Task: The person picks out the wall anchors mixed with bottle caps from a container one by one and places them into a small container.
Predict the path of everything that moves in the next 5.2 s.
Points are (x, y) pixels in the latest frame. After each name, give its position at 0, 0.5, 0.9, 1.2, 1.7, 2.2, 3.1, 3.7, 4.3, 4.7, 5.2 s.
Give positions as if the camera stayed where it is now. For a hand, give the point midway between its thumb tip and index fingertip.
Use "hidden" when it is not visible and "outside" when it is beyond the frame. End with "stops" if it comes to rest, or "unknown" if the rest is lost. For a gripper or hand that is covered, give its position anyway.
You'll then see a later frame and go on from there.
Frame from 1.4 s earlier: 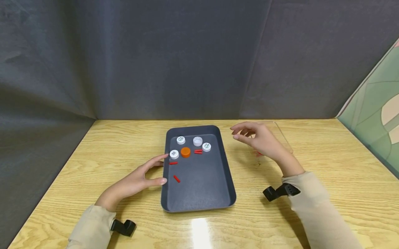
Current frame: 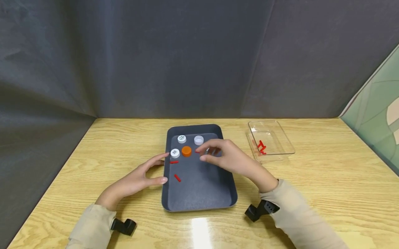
red wall anchor: (178, 178) (178, 178) (178, 178) (178, 178) (178, 178) (177, 179) (182, 174) (194, 166) (208, 153) (218, 146) (231, 140)
right hand: (203, 157) (189, 166) (183, 173) (181, 176) (180, 180) (180, 182) (186, 177) (197, 170) (212, 156) (222, 148) (234, 141)

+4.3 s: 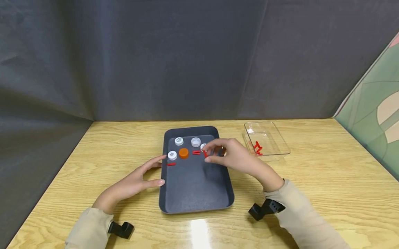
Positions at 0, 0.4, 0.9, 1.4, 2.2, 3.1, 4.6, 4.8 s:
red wall anchor: (205, 154) (215, 147) (227, 141) (241, 132) (255, 129) (262, 129) hidden hidden
right hand: (209, 157) (219, 149) (231, 142) (244, 134) (257, 131) (265, 130) (256, 128) (253, 129)

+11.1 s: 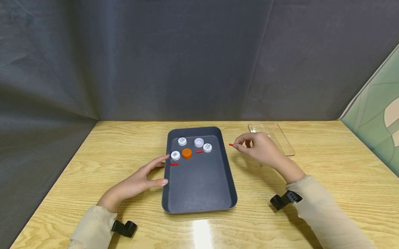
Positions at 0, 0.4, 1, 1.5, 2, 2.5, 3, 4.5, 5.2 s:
red wall anchor: (232, 145) (243, 140) (258, 136) (267, 134) (271, 131) (264, 144) stops
right hand: (239, 146) (250, 142) (265, 138) (274, 135) (278, 133) (278, 133) (275, 133) (225, 142) (210, 148)

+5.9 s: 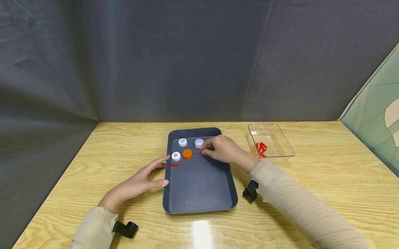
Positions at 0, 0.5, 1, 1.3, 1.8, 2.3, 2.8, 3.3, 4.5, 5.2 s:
red wall anchor: (199, 152) (199, 152) (199, 153) (199, 156) (200, 156) (201, 155) (205, 152) (215, 150) (250, 145) (264, 143)
right hand: (206, 152) (206, 152) (206, 155) (206, 155) (207, 155) (209, 155) (214, 153) (224, 151) (260, 148) (273, 146)

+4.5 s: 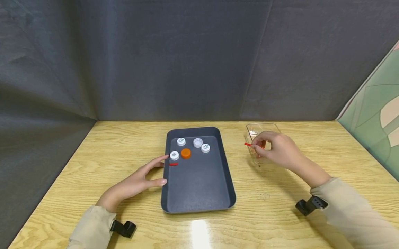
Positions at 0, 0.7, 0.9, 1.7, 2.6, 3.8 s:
red wall anchor: (248, 145) (262, 143) (264, 143) (266, 156) (266, 156) hidden
right hand: (258, 147) (271, 145) (272, 145) (273, 145) (261, 143) (230, 147)

